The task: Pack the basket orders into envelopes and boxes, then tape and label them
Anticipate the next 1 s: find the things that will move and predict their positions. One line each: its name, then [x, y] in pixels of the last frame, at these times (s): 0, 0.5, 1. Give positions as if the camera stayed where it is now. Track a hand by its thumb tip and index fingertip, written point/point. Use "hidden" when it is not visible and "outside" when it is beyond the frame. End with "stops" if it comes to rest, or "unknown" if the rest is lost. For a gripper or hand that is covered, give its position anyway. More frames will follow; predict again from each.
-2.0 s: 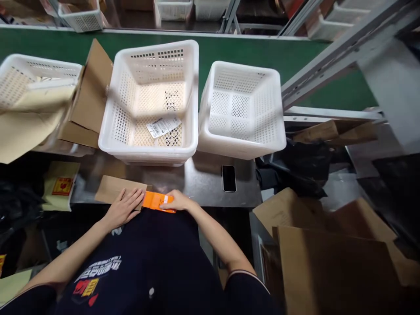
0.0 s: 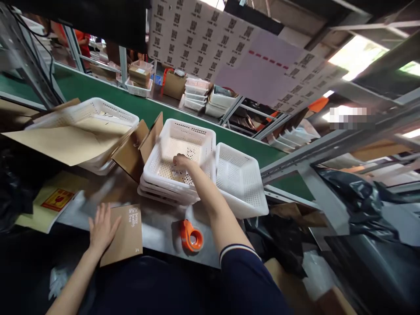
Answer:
small brown cardboard box: [122, 234] [130, 242] [130, 242]
white shipping label: [171, 175] [165, 190] [179, 224]
left hand: [119, 215]/[112, 204] [143, 194]/[143, 193] [161, 216]/[155, 219]
right hand: [177, 170]/[174, 163] [162, 179]/[160, 182] [166, 213]/[162, 214]

